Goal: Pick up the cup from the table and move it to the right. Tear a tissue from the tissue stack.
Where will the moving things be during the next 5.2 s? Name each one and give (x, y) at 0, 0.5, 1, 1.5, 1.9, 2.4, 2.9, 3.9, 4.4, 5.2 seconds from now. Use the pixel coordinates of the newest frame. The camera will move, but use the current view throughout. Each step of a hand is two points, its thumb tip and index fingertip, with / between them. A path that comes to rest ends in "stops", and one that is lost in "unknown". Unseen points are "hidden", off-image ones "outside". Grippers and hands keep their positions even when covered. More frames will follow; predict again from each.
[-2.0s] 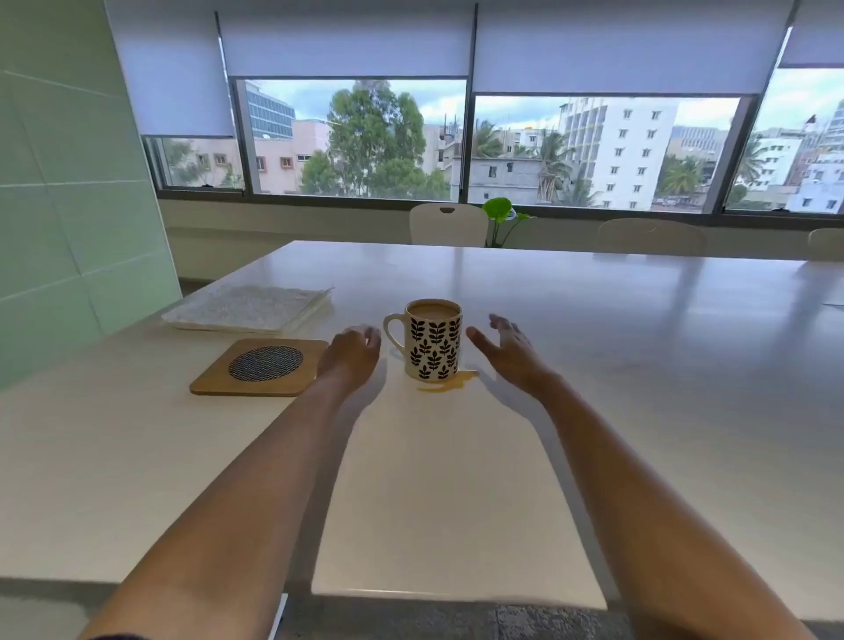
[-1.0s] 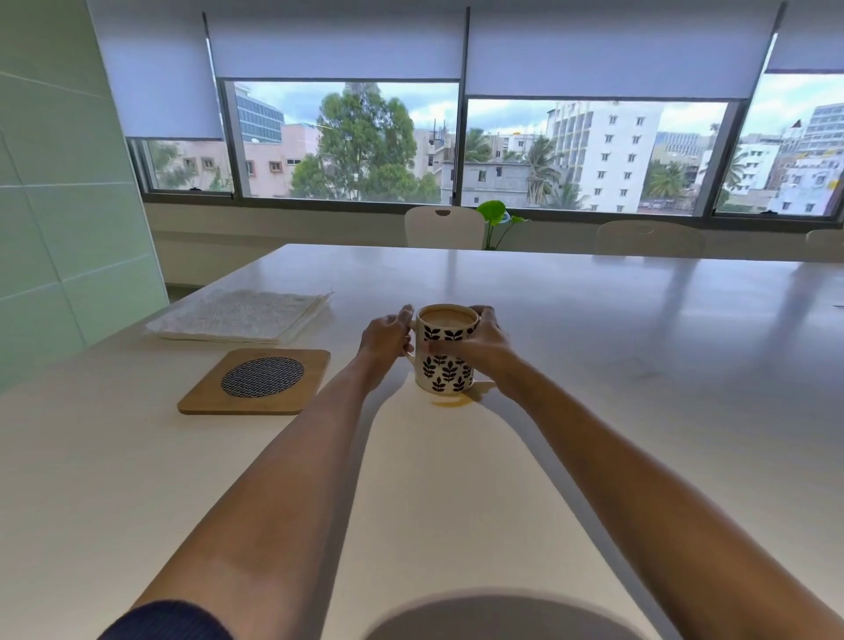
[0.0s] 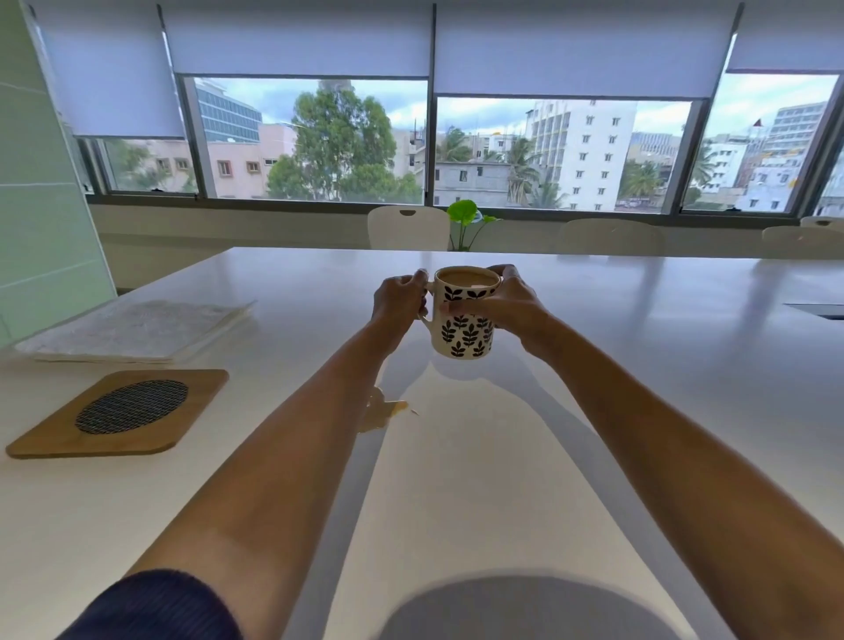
leaf-patterned mug: (464, 313) (513, 326) (525, 338) (526, 341) (524, 342) (524, 342) (520, 343) hidden hidden hidden
left hand: (421, 271)/(430, 295) (471, 286)/(481, 309) (482, 297)/(491, 319) (480, 303)/(490, 325) (477, 303)/(488, 326) (475, 300)/(478, 316) (402, 276)/(402, 282) (50, 322)/(70, 329) (36, 335)/(41, 335) (41, 341)/(50, 334)
right hand: (444, 307)/(479, 277) (494, 321)/(526, 291) (507, 331)/(535, 304) (505, 334)/(535, 308) (504, 339)/(533, 310) (502, 339)/(533, 311) (502, 253)/(513, 238) (156, 323)/(169, 319) (129, 355)/(148, 346) (31, 354)/(52, 341)

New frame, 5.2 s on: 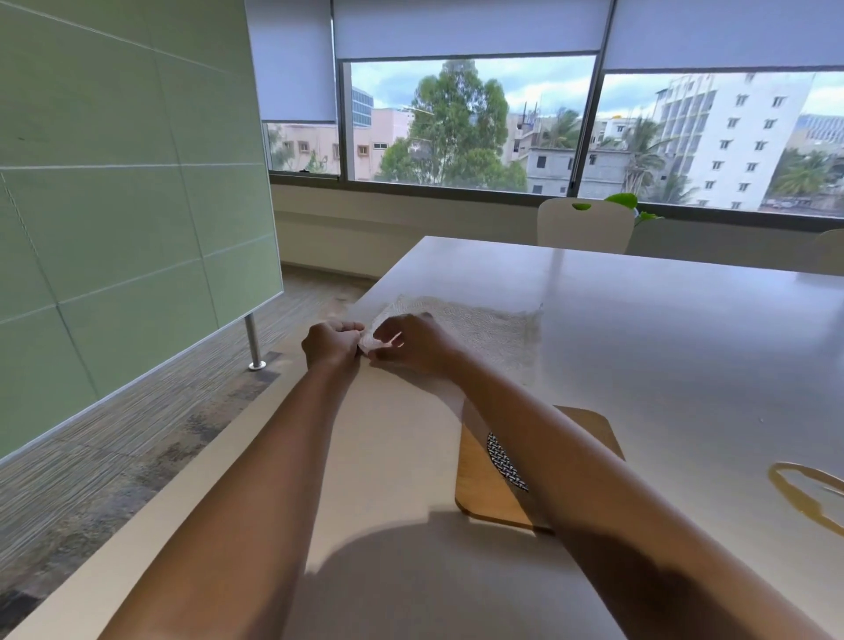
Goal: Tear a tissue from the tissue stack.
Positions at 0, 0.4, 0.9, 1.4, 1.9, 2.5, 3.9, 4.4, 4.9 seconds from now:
left hand: (359, 338)/(362, 330) (356, 337)/(363, 328) (346, 335)/(359, 325) (361, 328)/(359, 328) (367, 337)/(365, 327) (365, 340)/(369, 329) (367, 348)/(368, 333) (362, 262)/(428, 290) (407, 316)/(413, 309)
right hand: (374, 357)/(380, 342) (363, 348)/(373, 340) (363, 344)/(368, 341) (412, 304)/(413, 301) (377, 340)/(378, 341) (393, 323)/(390, 324) (414, 309)/(409, 308) (407, 316)/(399, 292) (501, 298)/(514, 293)

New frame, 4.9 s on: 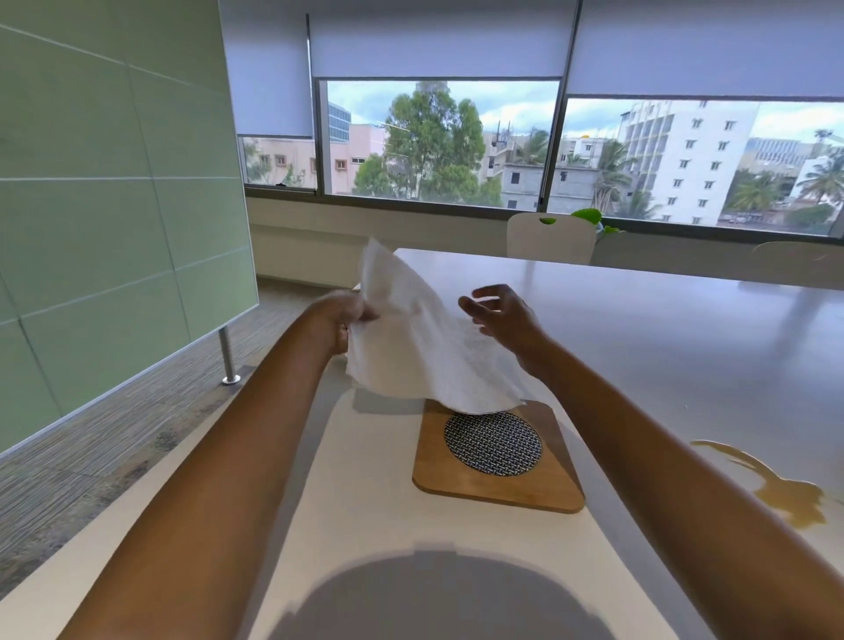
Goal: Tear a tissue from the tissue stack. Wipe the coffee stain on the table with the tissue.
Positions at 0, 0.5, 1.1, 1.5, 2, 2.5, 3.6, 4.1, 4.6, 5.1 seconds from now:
white tissue sheet: (425, 340) (464, 299) (579, 334) (697, 398) (781, 433) outside (763, 464) (733, 471) (778, 533) (698, 458)
left hand: (373, 320)/(380, 314) (411, 273)/(422, 273) (567, 275)/(571, 292) (657, 324)/(696, 337) (728, 310)/(797, 366) (664, 407)/(644, 429) (634, 417)/(605, 420) (643, 412)/(607, 428) (649, 406)/(614, 438) (645, 405)/(615, 417)
right hand: (458, 302)/(470, 298) (511, 300)/(508, 310) (579, 303)/(552, 294) (690, 369)/(680, 326) (799, 369)/(782, 332) outside (800, 452)/(757, 418) (764, 475)/(701, 432) (812, 536)/(760, 480) (718, 461)/(680, 423)

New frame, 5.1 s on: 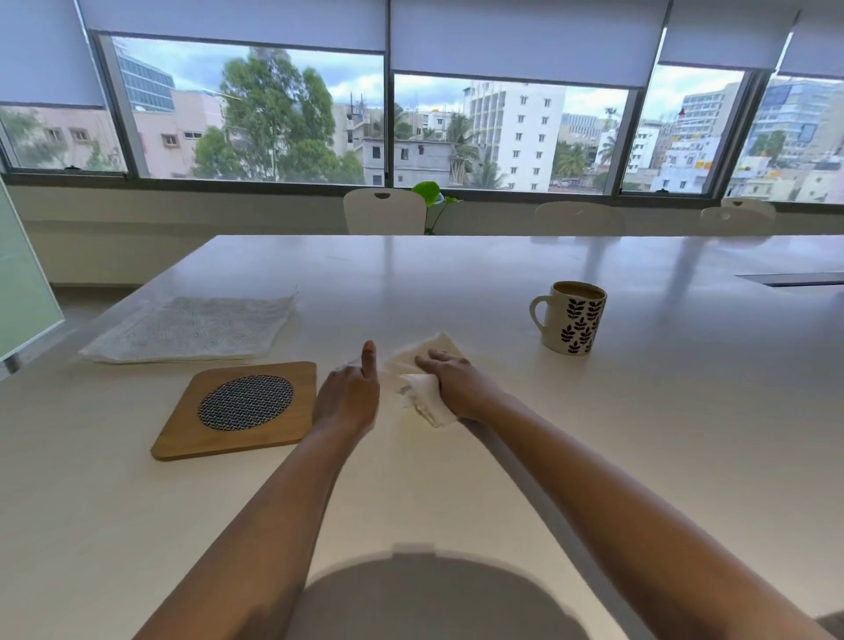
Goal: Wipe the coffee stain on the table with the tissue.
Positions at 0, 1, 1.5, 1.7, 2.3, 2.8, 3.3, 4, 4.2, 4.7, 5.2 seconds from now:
white tissue sheet: (427, 377) (483, 340) (437, 372) (438, 385) (430, 347) (490, 363) (460, 377) (436, 367) (460, 338) (418, 334) (399, 364)
left hand: (370, 345)/(368, 360) (459, 375)/(460, 387) (401, 313)/(448, 356) (431, 339)/(439, 356) (412, 316)/(436, 332) (375, 343)/(378, 356) (357, 353)/(350, 357) (357, 356)/(353, 346) (359, 357)/(353, 345) (357, 359)/(352, 344) (351, 355)/(348, 358)
right hand: (436, 376)/(417, 354) (487, 314)/(474, 316) (475, 376)/(428, 345) (459, 398)/(421, 348) (424, 370)/(423, 314) (482, 363)/(488, 343) (463, 366)/(457, 354) (452, 364)/(431, 355) (475, 344)/(463, 327) (427, 337)/(414, 326) (420, 369)/(397, 347)

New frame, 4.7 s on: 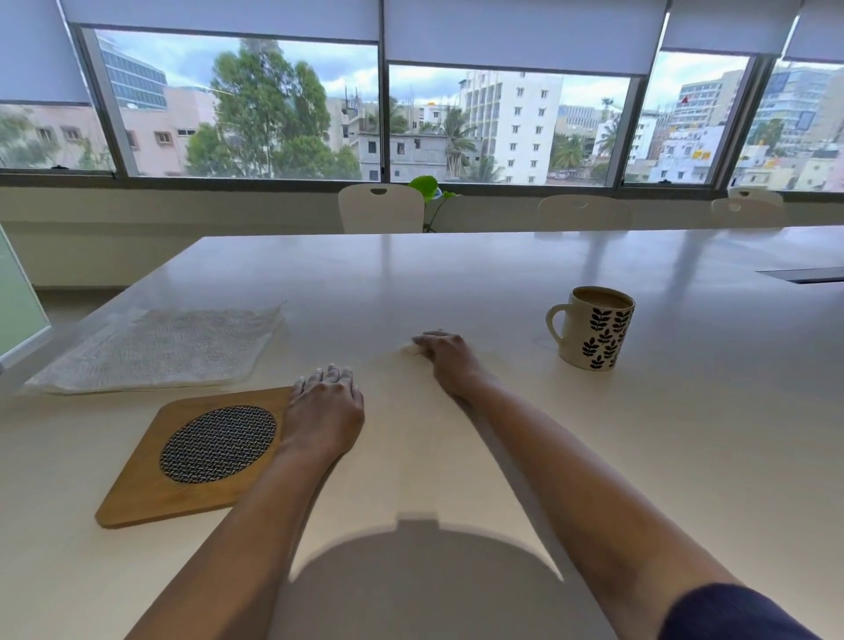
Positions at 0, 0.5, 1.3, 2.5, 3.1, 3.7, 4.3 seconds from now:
white tissue sheet: (421, 348) (399, 386) (410, 443) (365, 421) (372, 351) (483, 356) (348, 506)
left hand: (352, 382)/(345, 363) (344, 378)/(341, 380) (329, 391)/(330, 380) (338, 367)/(322, 364) (337, 373)/(325, 357) (339, 374)/(326, 358) (337, 373)/(325, 367)
right hand: (430, 352)/(416, 340) (424, 393)/(397, 366) (441, 441)/(404, 425) (378, 418)/(347, 413) (398, 351)/(377, 338) (512, 364)/(496, 351) (374, 541)/(295, 525)

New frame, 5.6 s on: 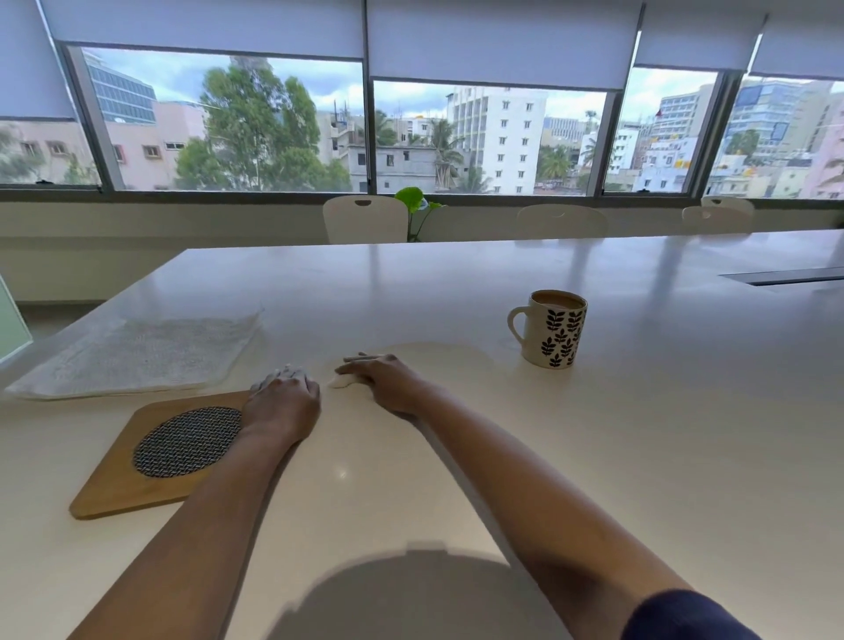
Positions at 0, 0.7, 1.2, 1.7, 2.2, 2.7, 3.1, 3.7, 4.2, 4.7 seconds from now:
leaf-patterned mug: (553, 330) (553, 330) (553, 330) (553, 330) (553, 330) (553, 330) (556, 331) (558, 329) (556, 284) (562, 285)
white tissue sheet: (346, 379) (477, 368) (446, 375) (454, 367) (522, 337) (593, 282) (616, 313) (601, 336) (566, 342) (553, 338)
left hand: (307, 377)/(301, 374) (306, 375)/(301, 374) (344, 360)/(349, 360) (437, 363)/(440, 365) (490, 332)/(503, 326) (558, 269)/(528, 259) (582, 313)/(534, 281) (590, 320)/(545, 303) (590, 265)/(532, 253) (599, 262)/(536, 247)
right hand: (373, 373)/(343, 366) (492, 374)/(491, 372) (444, 378)/(423, 360) (454, 369)/(450, 334) (537, 320)/(524, 320) (604, 270)/(579, 266) (622, 313)/(614, 306) (608, 330)/(592, 322) (575, 333)/(556, 325) (546, 328)/(541, 313)

